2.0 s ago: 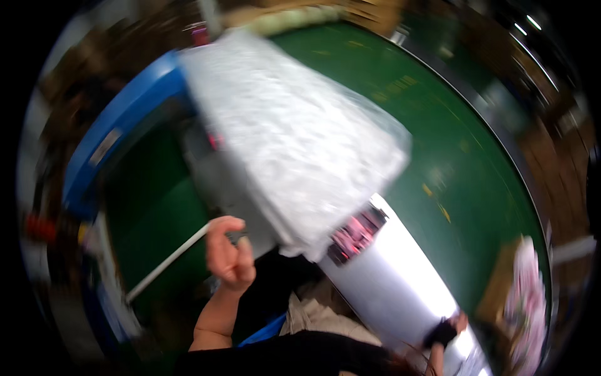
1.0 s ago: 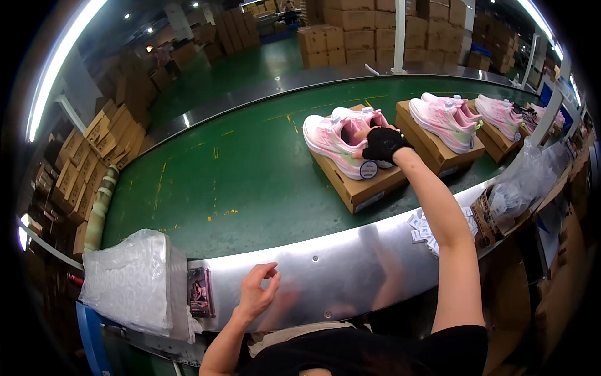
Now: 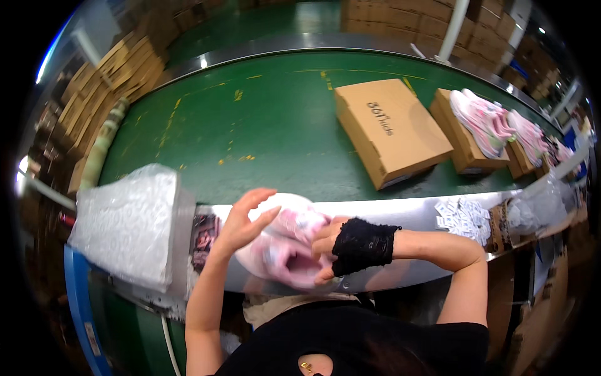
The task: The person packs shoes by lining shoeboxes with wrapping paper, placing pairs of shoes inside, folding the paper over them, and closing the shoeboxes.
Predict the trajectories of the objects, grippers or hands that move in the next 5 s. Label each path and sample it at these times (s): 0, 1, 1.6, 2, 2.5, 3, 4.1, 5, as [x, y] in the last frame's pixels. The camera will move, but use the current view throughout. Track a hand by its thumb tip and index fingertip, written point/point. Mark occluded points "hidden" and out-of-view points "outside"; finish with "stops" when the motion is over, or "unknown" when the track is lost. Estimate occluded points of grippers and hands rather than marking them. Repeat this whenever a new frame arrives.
pink and white sneaker: [279, 261] [291, 266] [291, 266] [291, 266] [291, 266] [291, 266] [290, 246] hidden
pink and white sneaker: [296, 220] [321, 230] stops
brown cardboard shoebox: [390, 130] [351, 138] [347, 139] [339, 144] [323, 132] stops
small white desiccant packet: hidden hidden [396, 157] [294, 164] [294, 164] hidden hidden hidden
patterned white wrapping paper sheet: hidden hidden [134, 213] [141, 215] [136, 167] [280, 153] [340, 144] [341, 129]
left hand: [277, 211]/[273, 194] [303, 197]/[297, 192] [151, 220]/[135, 215] [165, 225]/[147, 215] [106, 149]/[112, 133] [307, 151]/[300, 121] [218, 155]/[219, 150] [311, 159]/[308, 141]
right hand: [317, 266]/[324, 249] [434, 208]/[443, 195] [393, 168]/[396, 145] [330, 198]/[320, 185] [309, 207]/[296, 174] [436, 124]/[442, 124] [341, 271]/[345, 264] [368, 176]/[376, 166]

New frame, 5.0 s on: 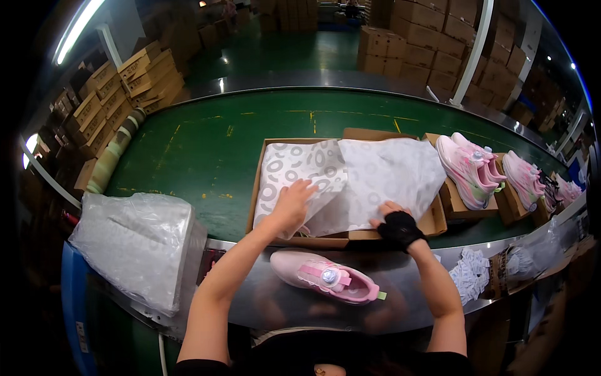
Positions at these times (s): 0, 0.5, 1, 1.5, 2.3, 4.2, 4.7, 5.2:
pink and white sneaker: [326, 275] [328, 279] [300, 240] [310, 178] hidden hidden hidden hidden
brown cardboard shoebox: [347, 193] [347, 193] [347, 193] [347, 193] [270, 181] [111, 348] hidden hidden
patterned white wrapping paper sheet: [349, 183] [337, 182] [337, 182] [337, 182] hidden hidden hidden hidden
pink and white sneaker: [460, 172] [460, 172] [460, 172] [460, 172] [460, 172] [448, 165] [405, 199] [318, 281]
pink and white sneaker: [481, 162] [481, 162] [481, 162] [481, 162] [481, 162] [459, 149] [442, 190] [350, 250]
left hand: [319, 205]/[317, 187] [323, 242]/[317, 208] [286, 270]/[272, 226] [303, 167]/[306, 176] [261, 194]/[254, 200] [100, 298]/[100, 294] [204, 258]/[199, 242] [305, 220]/[305, 213]
right hand: [372, 224]/[380, 214] [377, 287]/[376, 278] [343, 233]/[341, 216] [338, 283]/[338, 265] [332, 214]/[315, 198] [470, 175]/[474, 165] [435, 215]/[449, 197] [343, 283]/[361, 252]

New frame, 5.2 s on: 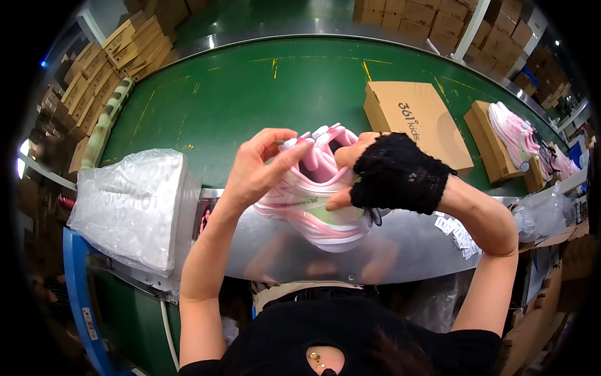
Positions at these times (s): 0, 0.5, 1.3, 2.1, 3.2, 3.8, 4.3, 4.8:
pink and white sneaker: [310, 207] [305, 243] [314, 248] stops
pink and white sneaker: [340, 155] [343, 200] [335, 209] stops
brown cardboard shoebox: [418, 122] [418, 122] [401, 111] [361, 121] [374, 129] [329, 114] stops
small white desiccant packet: hidden hidden hidden [400, 156] [312, 144] [312, 144] hidden hidden
patterned white wrapping paper sheet: hidden hidden hidden [143, 210] [140, 204] [121, 168] [300, 113] [386, 122]
left hand: [295, 145]/[296, 141] [323, 181]/[319, 164] [379, 180]/[363, 181] [135, 182]/[129, 176] [145, 201]/[146, 205] [112, 100]/[126, 100] [325, 113]/[315, 84] [267, 134]/[266, 150]
right hand: [337, 207]/[354, 175] [353, 268]/[358, 247] [491, 150]/[496, 143] [402, 153]/[399, 138] [348, 176]/[331, 163] [301, 197]/[285, 150] [478, 118]/[477, 118] [510, 168]/[532, 152]

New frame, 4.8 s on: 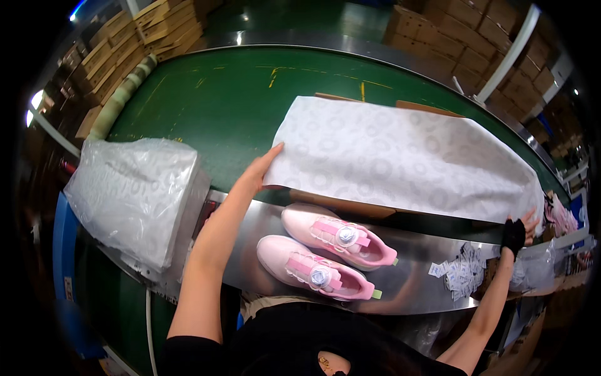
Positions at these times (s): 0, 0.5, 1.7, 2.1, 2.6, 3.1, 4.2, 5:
pink and white sneaker: [338, 237] [338, 237] [338, 237] [349, 242] [337, 194] [328, 147] hidden hidden
brown cardboard shoebox: [380, 174] [380, 174] [380, 174] [380, 174] [380, 174] [380, 174] [304, 135] [335, 160]
patterned white wrapping paper sheet: [404, 160] [404, 158] [362, 154] [360, 141] [360, 141] [360, 141] hidden hidden
left hand: [285, 148]/[280, 162] [271, 149]/[274, 151] [319, 166]/[324, 148] [333, 246]/[337, 211] [309, 223]/[298, 178] [333, 154]/[327, 165] [267, 136]/[277, 140] [313, 178]/[303, 182]
right hand: [510, 219]/[535, 208] [344, 291]/[346, 289] [380, 221]/[391, 205] [394, 242]/[393, 243] [384, 228]/[377, 211] [373, 219]/[368, 213] [364, 170]/[347, 144] [329, 223]/[334, 200]

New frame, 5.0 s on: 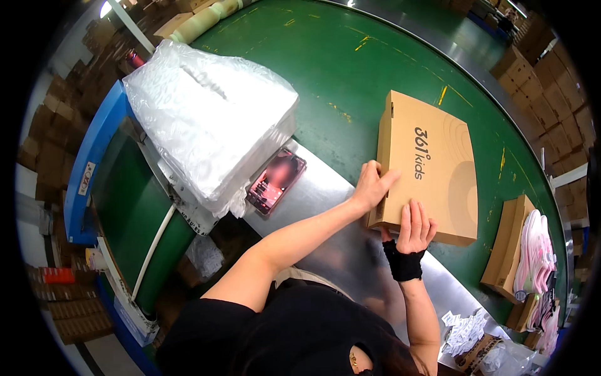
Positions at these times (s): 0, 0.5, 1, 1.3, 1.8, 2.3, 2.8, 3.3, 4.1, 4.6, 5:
brown cardboard shoebox: [427, 169] [428, 163] [156, 107] [122, 191] [126, 206] hidden hidden hidden hidden hidden hidden
pink and white sneaker: [529, 256] [529, 256] [529, 256] [529, 256] [529, 256] [529, 256] [490, 199] [405, 228] [344, 273] stops
pink and white sneaker: [543, 252] [543, 252] [543, 252] [543, 252] [543, 252] [543, 252] [517, 218] [457, 216] [384, 250] stops
brown cardboard shoebox: [507, 251] [507, 251] [507, 251] [507, 251] [502, 251] [486, 248] [474, 240] [474, 240] [479, 190] [469, 208] [467, 204]
left hand: [395, 173]/[380, 171] [393, 140]/[398, 148] [103, 158]/[116, 138] [111, 211]/[123, 208] [140, 133]/[139, 116] [261, 142]/[253, 111] [279, 171]/[281, 150] [365, 181]/[368, 160] [429, 231]/[430, 189] [422, 228]/[408, 225] [284, 109]/[289, 99]
right hand: [390, 223]/[410, 206] [418, 236]/[441, 223] [437, 243]/[446, 237] [439, 245]/[448, 239] [499, 287]/[495, 291] [457, 248]/[449, 246] [489, 229]/[499, 224] [421, 294]/[443, 278] [458, 243]/[484, 232] [460, 318]/[467, 317] [472, 313]/[473, 312]

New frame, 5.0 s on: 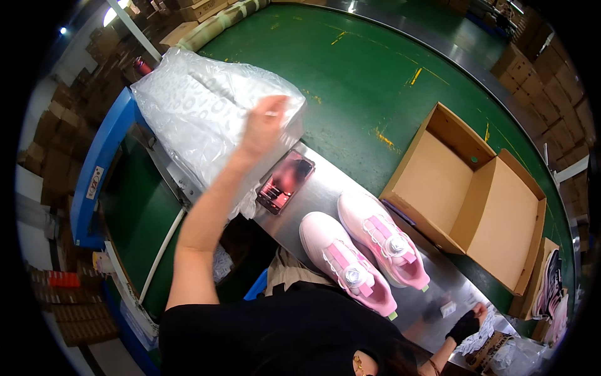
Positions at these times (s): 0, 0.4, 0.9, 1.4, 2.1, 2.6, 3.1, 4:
pink and white sneaker: [346, 263] [346, 263] [346, 263] [346, 263] [346, 263] [336, 258] [474, 200] [419, 146]
brown cardboard shoebox: [467, 196] [467, 196] [460, 191] [484, 194] stops
small white desiccant packet: [485, 308] [447, 207] [420, 196] hidden hidden hidden hidden hidden
patterned white wrapping paper sheet: hidden [229, 118] [216, 113] [370, 119] [464, 194] [460, 185] [480, 186] [472, 161]
left hand: [285, 111]/[288, 102] [244, 139]/[218, 115] [198, 90]/[195, 99] [497, 163]/[485, 149] [365, 133]/[353, 127] [365, 89]/[347, 70] [331, 109]/[334, 111] [384, 60]/[390, 58]
right hand: [478, 304]/[480, 303] [466, 229]/[480, 212] [417, 230]/[424, 208] [481, 186]/[478, 177] [530, 306]/[532, 318] [364, 293]/[368, 286] [479, 267]/[474, 264] [412, 161]/[411, 168]

